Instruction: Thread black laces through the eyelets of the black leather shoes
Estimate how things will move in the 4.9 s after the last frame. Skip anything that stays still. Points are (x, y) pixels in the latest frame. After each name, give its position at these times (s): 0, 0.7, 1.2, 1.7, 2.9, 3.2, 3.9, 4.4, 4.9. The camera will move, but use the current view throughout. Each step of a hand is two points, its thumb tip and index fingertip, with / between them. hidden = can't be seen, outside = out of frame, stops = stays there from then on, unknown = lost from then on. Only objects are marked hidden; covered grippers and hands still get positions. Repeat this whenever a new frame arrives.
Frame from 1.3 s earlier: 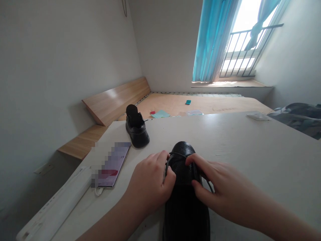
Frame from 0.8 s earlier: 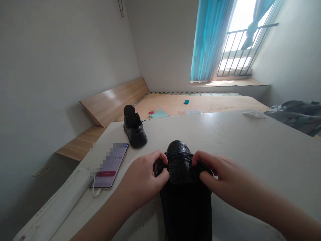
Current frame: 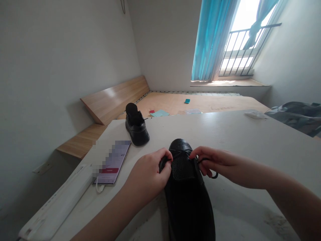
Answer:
black leather shoe: (188, 191) (187, 193) (188, 192) (188, 193) (191, 197) (191, 197) (189, 201) (186, 199) (186, 199)
black shoelace: (188, 156) (194, 158) (198, 160) (193, 156) (184, 154) (185, 154) (182, 154) (168, 155) (167, 153)
left hand: (170, 163)/(172, 164) (169, 163)/(171, 165) (169, 162)/(172, 163) (169, 162)/(172, 163) (169, 163)/(172, 164) (169, 163)/(173, 163) (170, 157)/(171, 158) (159, 143)/(158, 146) (164, 144)/(164, 147)

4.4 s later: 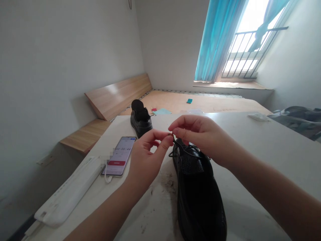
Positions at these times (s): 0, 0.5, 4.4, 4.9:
black leather shoe: (198, 189) (198, 189) (200, 198) (202, 198)
black shoelace: (181, 147) (178, 146) hidden (212, 123)
left hand: (172, 136)/(170, 139) (175, 138)/(174, 141) (189, 139)/(199, 145) (207, 150)/(210, 160)

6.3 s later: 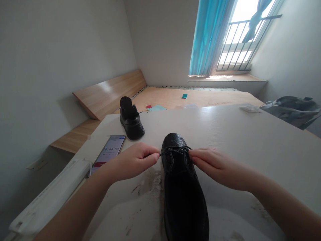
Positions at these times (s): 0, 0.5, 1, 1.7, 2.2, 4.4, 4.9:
black leather shoe: (183, 187) (183, 187) (183, 188) (187, 187) (191, 188) (183, 175) (191, 180)
left hand: (160, 156)/(149, 164) (168, 158)/(154, 169) (169, 161)/(170, 155) (161, 163)/(162, 172) (171, 154)/(167, 162) (170, 167)/(180, 153) (183, 187)/(181, 146)
right hand: (191, 158)/(198, 171) (192, 159)/(194, 163) (184, 175)/(181, 157) (196, 161)/(193, 164) (193, 154)/(192, 161) unknown

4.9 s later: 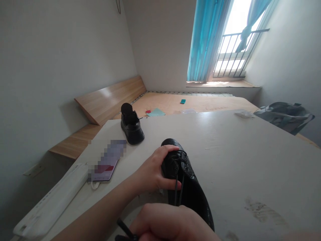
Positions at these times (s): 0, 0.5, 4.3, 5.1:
black leather shoe: (188, 182) (187, 194) hidden hidden
black shoelace: hidden (174, 140) (175, 124) hidden

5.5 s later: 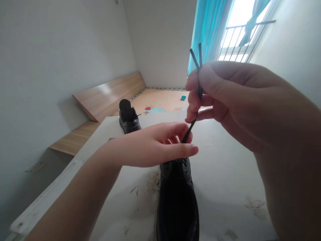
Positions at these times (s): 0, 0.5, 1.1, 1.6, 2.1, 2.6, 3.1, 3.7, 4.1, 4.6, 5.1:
black leather shoe: (178, 194) (178, 194) (178, 194) (178, 194) (178, 194) (178, 194) (178, 194) (178, 194) (178, 194) (178, 194) (174, 184)
black shoelace: (192, 125) (184, 115) (177, 124) (168, 136) (171, 138) (171, 139) (172, 141) (173, 135) (176, 157) stops
left hand: (199, 146)/(192, 151) (189, 126)/(177, 140) (184, 110)/(182, 137) (181, 133)/(188, 132) (171, 130)/(180, 133) (176, 130)/(182, 133) (168, 137)/(174, 141) (173, 129)/(161, 135) (142, 156)/(128, 165) (166, 165)/(163, 158) (170, 165)/(166, 170)
right hand: (191, 70)/(189, 94) (195, 80)/(194, 103) (191, 90)/(192, 105) (177, 150)/(185, 160) (171, 148)/(188, 154) (173, 146)/(179, 153) (175, 137)/(173, 141) (172, 123)/(178, 129) (206, 151)/(215, 157) (194, 170)/(189, 152) (184, 159)/(186, 166)

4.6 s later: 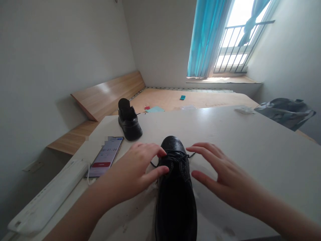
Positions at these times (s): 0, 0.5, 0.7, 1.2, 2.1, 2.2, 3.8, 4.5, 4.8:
black leather shoe: (176, 189) (175, 184) (175, 185) (175, 188) (180, 187) (178, 187) (173, 161) stops
black shoelace: (175, 157) (175, 158) (174, 160) (174, 161) (175, 150) (174, 149) (176, 147) (172, 143) (175, 143)
left hand: (165, 163)/(162, 157) (169, 164)/(165, 169) (170, 166)/(164, 172) (168, 168)/(164, 172) (168, 153)/(166, 159) (170, 150)/(166, 159) (170, 146)/(179, 156) (172, 146)/(178, 144) (176, 145)/(174, 142)
right hand: (193, 169)/(188, 151) (183, 158)/(185, 165) (184, 165)/(185, 173) (182, 177)/(185, 174) (182, 160)/(188, 163) (181, 156)/(189, 162) (183, 149)/(181, 153) (178, 151)/(175, 149) (178, 149)/(177, 150)

